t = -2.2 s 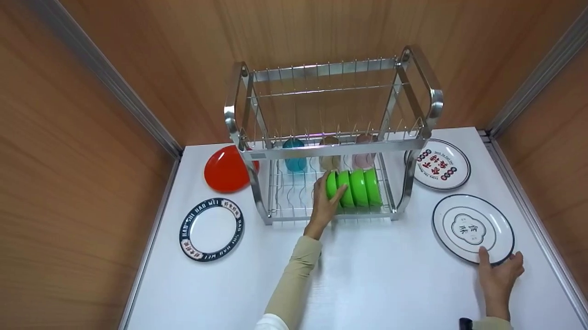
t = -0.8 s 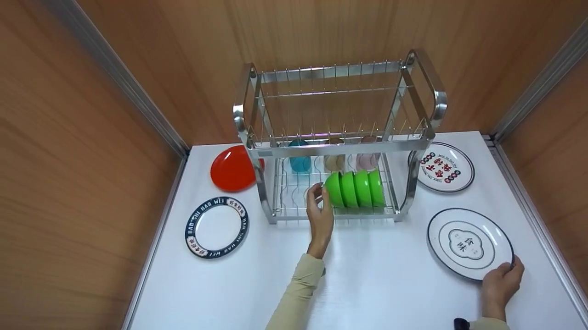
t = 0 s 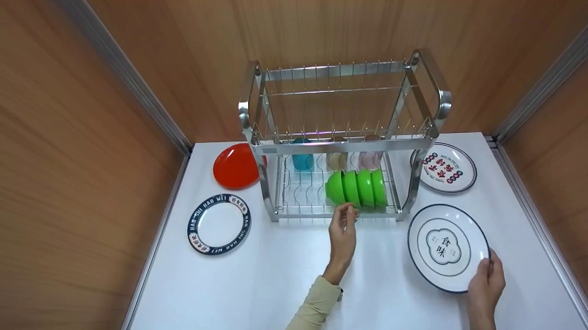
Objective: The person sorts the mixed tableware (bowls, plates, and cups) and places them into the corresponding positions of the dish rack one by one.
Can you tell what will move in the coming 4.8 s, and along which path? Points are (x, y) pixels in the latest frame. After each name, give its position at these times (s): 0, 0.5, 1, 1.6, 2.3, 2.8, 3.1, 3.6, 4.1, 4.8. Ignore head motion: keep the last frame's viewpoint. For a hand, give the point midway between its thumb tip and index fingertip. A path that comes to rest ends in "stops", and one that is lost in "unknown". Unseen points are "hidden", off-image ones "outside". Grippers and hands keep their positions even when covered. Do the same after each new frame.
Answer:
white plate with black characters: (448, 247) (426, 246) (408, 239) (392, 229) (369, 209) (345, 192) (332, 183) (306, 167) (278, 152) (246, 133)
left hand: (349, 207) (371, 215) (382, 218) (367, 213) (348, 202) (320, 193) (301, 191) (273, 185) (241, 174) (214, 162)
right hand: (488, 252) (459, 241) (438, 228) (417, 218) (417, 214) (447, 207) (464, 205) (471, 203) (469, 197) (457, 191)

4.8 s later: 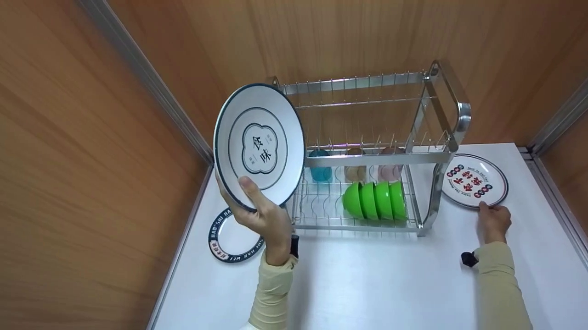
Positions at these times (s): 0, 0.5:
white plate with black characters: (259, 148) (242, 135)
left hand: (228, 176) (215, 165)

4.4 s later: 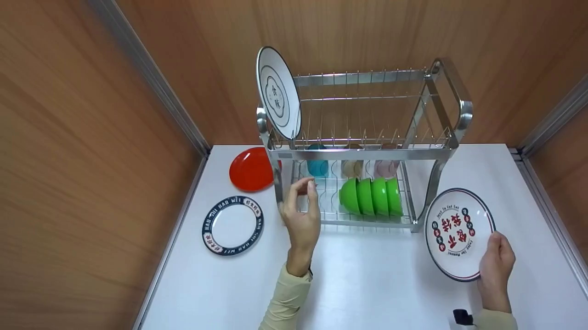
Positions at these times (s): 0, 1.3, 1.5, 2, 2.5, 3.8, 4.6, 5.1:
white plate with red characters: (460, 235) (410, 236) (407, 238) (394, 235) (384, 226) (327, 171) (289, 142) (262, 130)
left hand: (309, 183) (383, 212) (381, 214) (366, 216) (360, 213) (301, 183) (264, 163) (237, 159)
right hand: (487, 232) (438, 215) (436, 216) (426, 216) (412, 216) (428, 203) (419, 195) (416, 197)

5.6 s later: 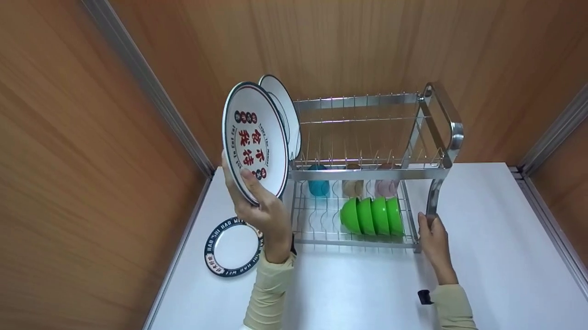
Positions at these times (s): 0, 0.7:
white plate with red characters: (255, 144) (276, 121)
left hand: (234, 167) (261, 131)

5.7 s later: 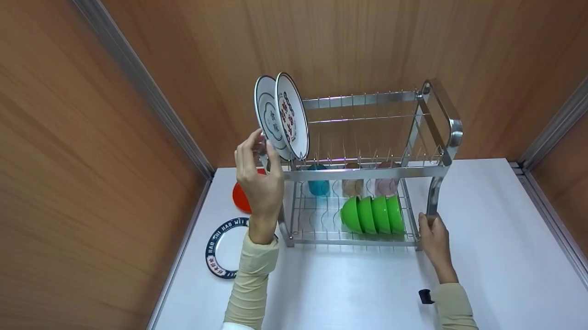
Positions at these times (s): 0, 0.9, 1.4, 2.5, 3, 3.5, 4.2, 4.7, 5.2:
left hand: (265, 138) (242, 191) (226, 215) (202, 253) (202, 260) (210, 266) (201, 266) (196, 266) (198, 260)

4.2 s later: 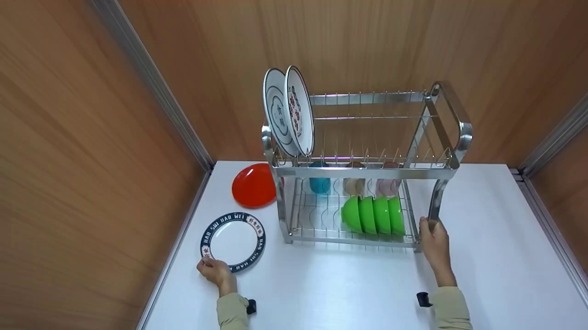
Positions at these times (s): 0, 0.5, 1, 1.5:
plate with dark blue lettered rim: (232, 242) (227, 241) (230, 238) (245, 238)
left hand: (199, 259) (194, 259) (196, 252) (207, 247)

